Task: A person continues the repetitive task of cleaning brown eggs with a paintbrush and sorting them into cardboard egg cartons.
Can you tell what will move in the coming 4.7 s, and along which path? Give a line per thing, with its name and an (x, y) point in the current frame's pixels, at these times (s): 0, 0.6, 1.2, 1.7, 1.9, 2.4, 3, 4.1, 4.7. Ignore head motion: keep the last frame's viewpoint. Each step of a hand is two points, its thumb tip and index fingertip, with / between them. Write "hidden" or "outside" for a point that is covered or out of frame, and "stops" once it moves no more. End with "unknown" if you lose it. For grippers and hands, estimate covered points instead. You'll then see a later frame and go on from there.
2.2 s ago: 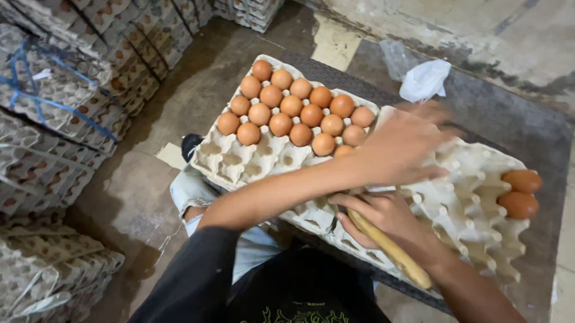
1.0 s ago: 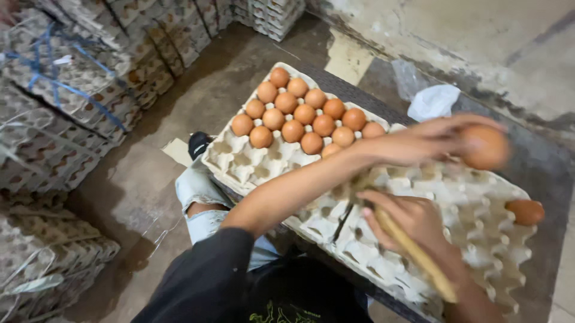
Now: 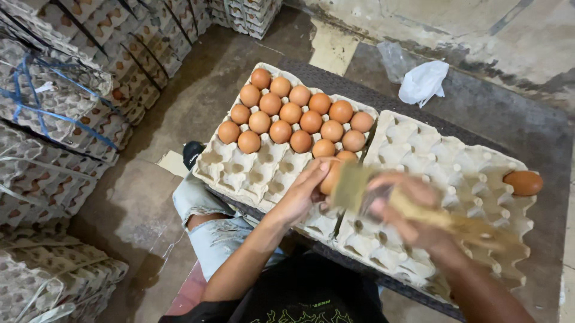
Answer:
wooden-handled paintbrush: (409, 208) (396, 227) (429, 197) (429, 197) (424, 202) (420, 206) (402, 218) (421, 205) (418, 217)
left hand: (328, 169)/(342, 163) (331, 170)/(342, 163) (334, 177)/(349, 170) (330, 183)/(338, 168) (331, 187)/(339, 170) (330, 187)/(340, 170) (328, 182)/(344, 172) (322, 182)/(336, 167) (328, 197)/(323, 170)
right hand: (378, 201)/(374, 186) (362, 223)/(357, 208) (384, 205)/(383, 188) (381, 202)/(379, 184) (380, 207)/(375, 189) (380, 215)/(373, 197) (372, 217)/(367, 198) (377, 213)/(373, 194) (388, 222)/(382, 204)

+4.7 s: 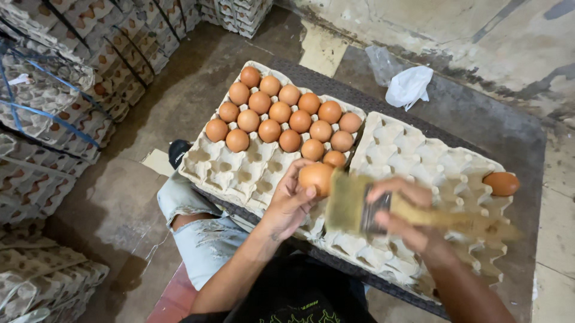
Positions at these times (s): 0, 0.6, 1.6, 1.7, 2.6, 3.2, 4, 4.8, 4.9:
wooden-handled paintbrush: (406, 214) (401, 218) (382, 226) (374, 224) (361, 231) (362, 232) (355, 248) (357, 235) (367, 231)
brown egg: (315, 179) (323, 174) (294, 167) (277, 160) (260, 149) stops
brown egg: (500, 184) (500, 184) (500, 184) (500, 184) (500, 184) (500, 184) hidden (326, 129) (305, 148)
left hand: (317, 194)/(313, 166) (318, 176)/(328, 164) (304, 187)/(284, 152) (296, 179)/(270, 142) (270, 163)/(260, 143) (281, 159)/(262, 137) (516, 198)/(532, 186) (334, 129)/(339, 111) (306, 139)/(314, 125)
right hand: (377, 218)/(371, 200) (365, 217)/(360, 201) (345, 223)/(335, 211) (340, 216)/(330, 203) (333, 218)/(320, 208) (333, 218)/(320, 208) (344, 231)/(348, 235) (336, 225)/(326, 213) (343, 223)/(334, 210)

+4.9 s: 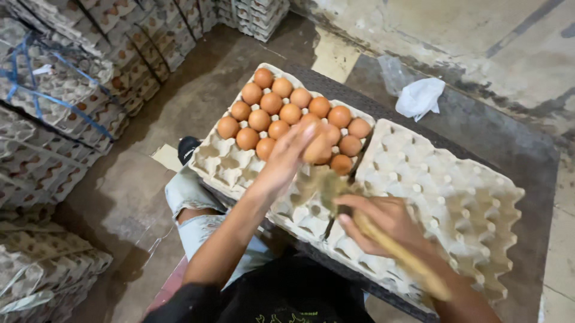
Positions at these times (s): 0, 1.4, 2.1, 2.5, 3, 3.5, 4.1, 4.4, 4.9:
wooden-handled paintbrush: (373, 231) (392, 224) (413, 209) (407, 213) (408, 215) (408, 216) (416, 205) (407, 213) (407, 215)
brown egg: (315, 145) (328, 185) (323, 195) (321, 195) (325, 196) (324, 198) (325, 193) (322, 196) (322, 201)
left hand: (317, 137)/(326, 124) (317, 183)/(334, 177) (322, 197)/(333, 183) (319, 200)/(331, 183) (319, 190)/(336, 182) (319, 192)/(337, 181) (320, 195)/(331, 182) (323, 200)/(334, 184) (324, 200)/(342, 188)
right hand: (349, 223)/(341, 208) (364, 218)/(360, 200) (374, 216)/(369, 197) (371, 221)/(363, 207) (363, 219)/(360, 202) (366, 220)/(360, 203) (374, 213)/(370, 193) (375, 217)/(369, 197) (375, 219)/(369, 201)

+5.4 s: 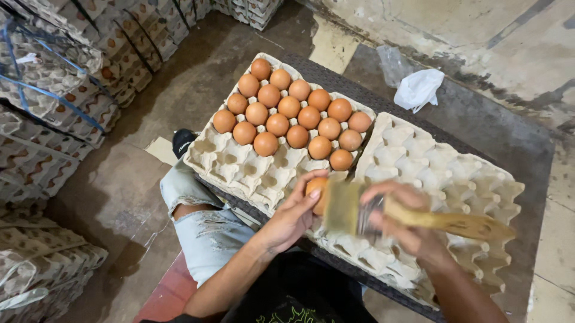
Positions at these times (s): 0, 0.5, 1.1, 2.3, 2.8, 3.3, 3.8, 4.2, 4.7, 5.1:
wooden-handled paintbrush: (404, 215) (409, 220) (410, 205) (451, 214) (436, 209) (446, 208) (475, 112) (307, 47) (307, 60) (308, 63)
brown egg: (317, 193) (318, 196) (292, 158) stops
cardboard egg tray: (429, 202) (429, 202) (429, 202) (426, 212) (428, 213) (439, 215) (452, 131) (298, 77) (306, 81) (305, 81)
left hand: (318, 196)/(330, 178) (313, 192)/(330, 179) (299, 177)/(295, 154) (205, 192)/(186, 184) (205, 195)/(189, 185) (204, 194)/(190, 184) (203, 193)/(191, 187) (194, 194)/(188, 188) stops
right hand: (372, 220)/(364, 202) (373, 223)/(364, 205) (370, 203)/(365, 187) (422, 237)/(451, 180) (406, 232)/(428, 192) (418, 234)/(446, 197) (436, 145)/(450, 109) (284, 88)/(328, 74) (287, 92)/(323, 80) (288, 90)/(318, 73)

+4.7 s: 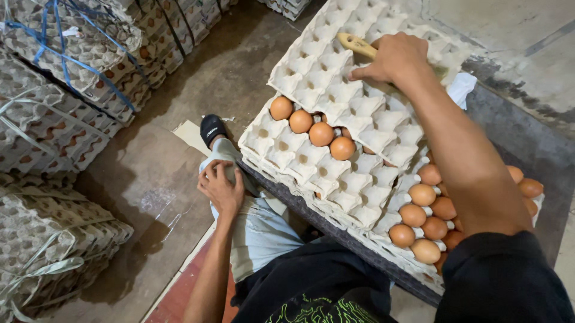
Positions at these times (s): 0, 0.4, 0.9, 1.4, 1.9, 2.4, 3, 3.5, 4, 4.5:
wooden-handled paintbrush: (370, 51) (368, 55) (374, 62) (387, 64) (401, 68) (407, 75) (417, 51) (414, 64) (469, 68) (496, 223)
cardboard egg tray: (367, 72) (363, 72) (362, 74) (359, 77) (361, 79) (366, 63) (390, 43) (378, 60) (392, 62) (392, 62)
left hand: (237, 175)/(232, 170) (237, 175)/(232, 171) (238, 176)/(232, 171) (237, 176)/(232, 171) (238, 177)/(233, 171) (238, 177)/(233, 170) (239, 176)/(234, 171) (239, 176)/(234, 171) (241, 178)/(231, 172) (409, 251)/(413, 221)
right hand: (345, 82)/(382, 72) (344, 80)/(375, 65) (352, 74)/(378, 59) (366, 71)/(389, 85) (375, 79)/(393, 77) (375, 107)/(388, 71) (408, 74)/(419, 62) (403, 90)/(411, 76) (454, 85)/(456, 55) (485, 215)/(482, 200)

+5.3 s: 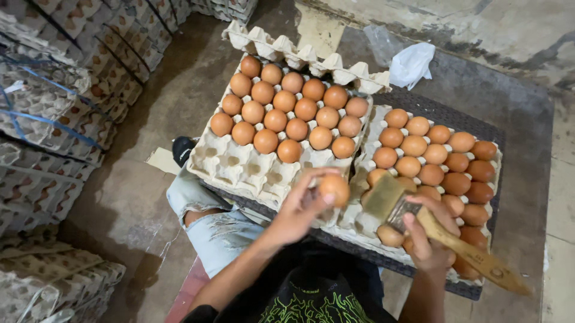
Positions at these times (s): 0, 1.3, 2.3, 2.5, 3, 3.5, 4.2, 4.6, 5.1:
wooden-handled paintbrush: (431, 226) (400, 217) (412, 218) (410, 217) (402, 228) (396, 239) (386, 243) (398, 227) (410, 228)
brown egg: (333, 189) (317, 190) (319, 194) (318, 191) (314, 187) (312, 187) (312, 182) (314, 186) (318, 189)
left hand: (334, 204)/(338, 180) (309, 188)/(327, 184) (317, 195)/(331, 186) (317, 196)/(328, 185) (314, 202)/(309, 179) (317, 199)/(309, 178) (313, 194)/(308, 183) (305, 188)/(316, 181) (314, 198)/(321, 179)
right hand: (409, 220)/(410, 205) (363, 222)/(363, 211) (382, 221)/(376, 205) (375, 228)/(370, 212) (373, 233)/(369, 217) (369, 236)/(364, 220) (361, 237)/(356, 224) (362, 230)/(360, 218) (378, 234)/(373, 217)

